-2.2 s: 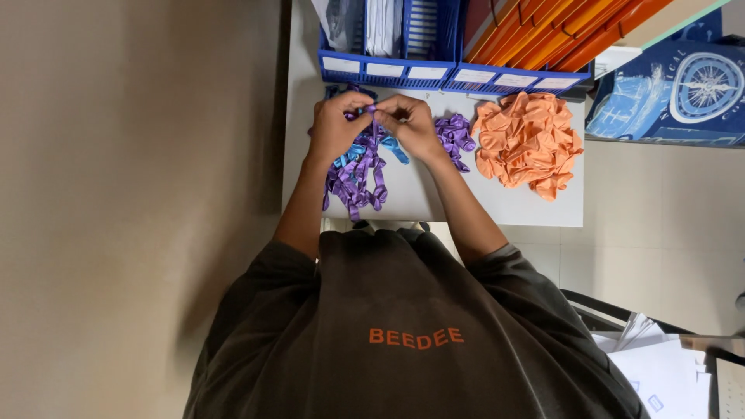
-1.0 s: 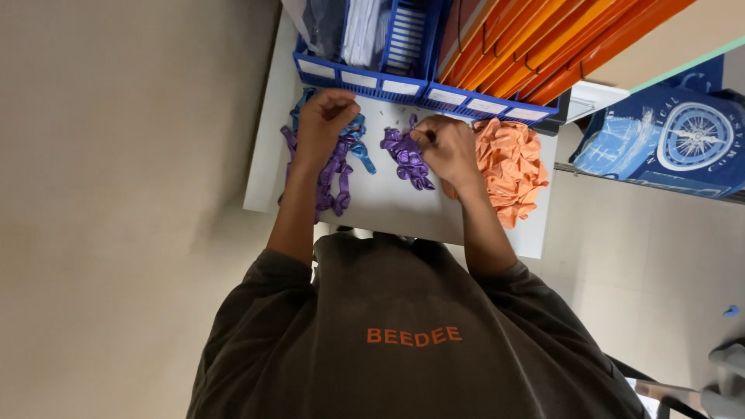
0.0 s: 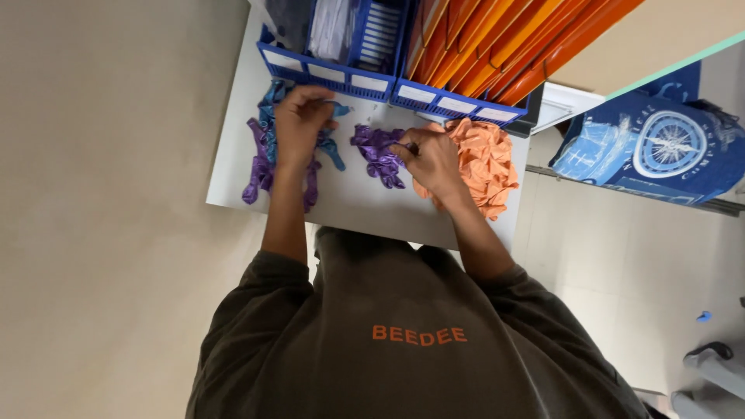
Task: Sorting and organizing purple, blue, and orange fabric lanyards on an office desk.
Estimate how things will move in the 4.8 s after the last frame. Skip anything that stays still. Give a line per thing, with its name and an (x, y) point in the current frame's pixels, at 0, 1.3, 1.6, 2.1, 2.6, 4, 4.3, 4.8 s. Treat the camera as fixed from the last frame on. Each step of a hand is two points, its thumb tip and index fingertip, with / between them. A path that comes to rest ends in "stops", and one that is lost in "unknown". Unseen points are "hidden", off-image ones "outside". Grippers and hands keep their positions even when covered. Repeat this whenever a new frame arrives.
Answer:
bunch of purple balloons: (263, 175) (275, 176) (285, 153) (299, 135) (298, 128) (317, 129) (327, 128) (325, 134)
purple balloon: hidden (299, 178) (320, 147) hidden hidden hidden hidden hidden
left hand: (329, 107)/(329, 94) (268, 179)/(270, 164) (274, 157)/(271, 144) (298, 130)/(294, 119) (295, 124)/(290, 112) (326, 125)/(323, 118) (334, 126)/(331, 121) (334, 127)/(329, 125)
right hand: (390, 148)/(403, 147) (295, 182)/(296, 171) (333, 157)/(324, 145) (394, 124)/(392, 113) (356, 127)/(361, 112) (392, 132)/(399, 117) (339, 143)/(348, 122) (384, 125)/(379, 119)

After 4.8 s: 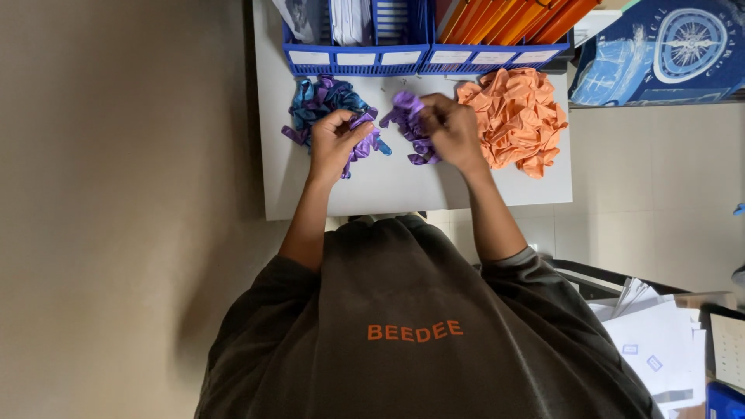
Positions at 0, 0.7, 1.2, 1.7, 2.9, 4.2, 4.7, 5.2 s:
pile of purple balloons: (413, 126) (413, 126) (413, 126) (413, 126) (413, 126) (415, 148) (409, 148) (420, 142)
bunch of purple balloons: (364, 136) (372, 139) (378, 152) (379, 151) (384, 152) hidden hidden hidden
left hand: (370, 126)/(365, 125) (378, 132)/(372, 128) (387, 147)/(384, 139) (387, 147)/(384, 141) (390, 145)/(388, 139) (406, 123)/(404, 122) (407, 160)/(399, 151) (417, 140)/(414, 123)
right hand: (422, 113)/(415, 107) (424, 123)/(430, 114) (396, 140)/(394, 131) (405, 135)/(404, 129) (400, 157)/(399, 147) (423, 134)/(420, 108) (420, 130)/(410, 117) (455, 115)/(439, 100)

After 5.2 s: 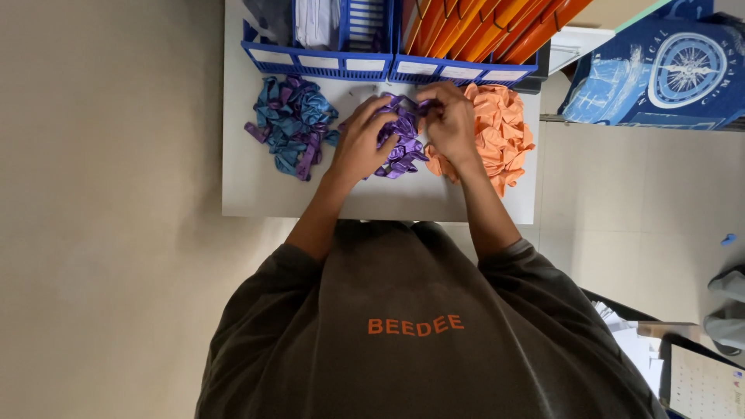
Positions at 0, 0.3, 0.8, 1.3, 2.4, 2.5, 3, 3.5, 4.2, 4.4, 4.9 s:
pile of purple balloons: (400, 140) (352, 111) stops
purple balloon: (255, 132) (255, 132) (255, 132) (255, 132) hidden hidden hidden hidden (178, 117) (194, 125) (222, 120)
purple balloon: hidden hidden hidden hidden (264, 139) (264, 139) (272, 135) (307, 127) stops
left hand: (396, 136)/(393, 118) (400, 121)/(397, 89) (400, 129)/(396, 104) (298, 109)/(285, 84) (233, 86)/(221, 68) (230, 89)/(216, 66) (254, 126)/(247, 116) (221, 117)/(219, 98) (201, 122)/(210, 102) (221, 125)/(223, 115) (269, 131)/(270, 125)
right hand: (435, 113)/(419, 97) (431, 108)/(417, 82) (424, 110)/(432, 105) (381, 124)/(377, 110) (275, 96)/(273, 79) (269, 103)/(264, 91) (269, 114)/(266, 109) (311, 101)/(308, 97) (344, 109)/(351, 90) (342, 114)/(349, 96) (313, 130)/(318, 106)

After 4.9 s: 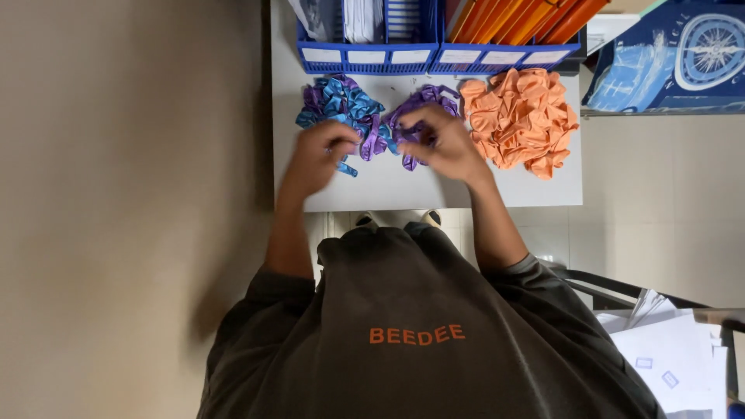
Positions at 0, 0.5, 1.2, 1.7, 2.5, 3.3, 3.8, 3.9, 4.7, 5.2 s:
purple balloon: (371, 140) (380, 135) (397, 122) (396, 130) hidden hidden hidden hidden hidden hidden
purple balloon: hidden hidden hidden hidden hidden (294, 99) (294, 99) (293, 94) (389, 92) hidden
left hand: (353, 146)/(356, 140) (387, 132)/(379, 115) (396, 127)/(390, 115) (396, 132)/(391, 125) (324, 142)/(329, 125) (296, 119)/(291, 115) (284, 114)/(288, 95) (287, 98)/(284, 75) (385, 90)/(381, 83) (346, 89)/(359, 76)
right hand: (399, 145)/(404, 121) (439, 127)/(450, 124) (394, 150)/(395, 119) (391, 140)/(396, 126) (389, 147)/(385, 126) (372, 146)/(367, 128) (359, 125)/(351, 115) (355, 127)/(350, 115) (432, 117)/(433, 108) (447, 130)/(458, 114)

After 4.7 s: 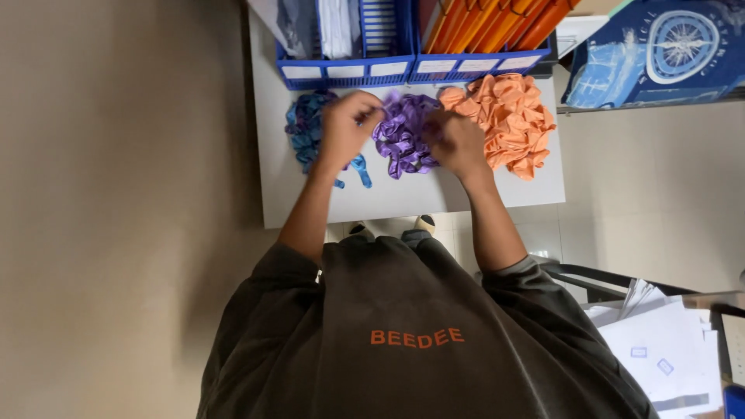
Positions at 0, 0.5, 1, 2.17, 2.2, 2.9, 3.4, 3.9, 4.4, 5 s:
purple balloon: (346, 160) (346, 160) (346, 160) (346, 160) (346, 160) (346, 160) (346, 160) (372, 155) (383, 138) (430, 119)
left hand: (379, 110)/(375, 103) (341, 108)/(352, 95) (353, 106)/(346, 102) (309, 135)/(305, 121) (309, 136)/(305, 120) (325, 119)/(319, 111) (333, 127)/(332, 120) (355, 145)/(352, 139) (367, 141)/(373, 130) (382, 128)/(381, 119)
right hand: (427, 133)/(427, 123) (442, 144)/(451, 128) (440, 137)/(446, 123) (427, 150)/(433, 130) (427, 151)/(433, 130) (416, 145)/(424, 127) (412, 151)/(419, 135) (375, 172)/(376, 154) (389, 140)/(389, 135) (440, 122)/(439, 124)

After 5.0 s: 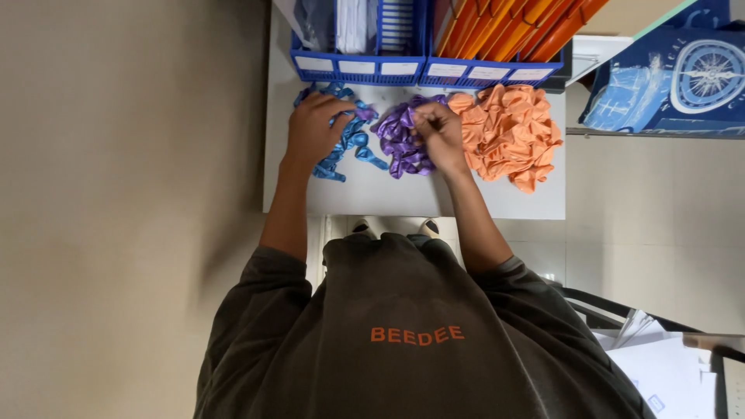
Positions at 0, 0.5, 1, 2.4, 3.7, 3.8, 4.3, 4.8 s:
pile of blue balloons: (343, 134) (343, 134) (343, 134) (343, 134) (343, 134) (336, 120) (326, 122) (325, 126)
purple balloon: hidden (313, 99) (313, 99) (327, 94) hidden hidden hidden hidden
left hand: (352, 117)/(353, 108) (362, 124)/(366, 114) (360, 122)/(359, 106) (318, 89)/(311, 63) (347, 103)/(339, 77) (324, 99)/(308, 65) (312, 95)/(299, 64) (310, 101)/(308, 82)
right hand: (414, 117)/(413, 119) (398, 140)/(407, 114) (440, 122)/(442, 119) (331, 82)/(334, 80) (424, 115)/(424, 104) (421, 111)/(418, 97) (324, 96)/(328, 67) (343, 96)/(345, 72)

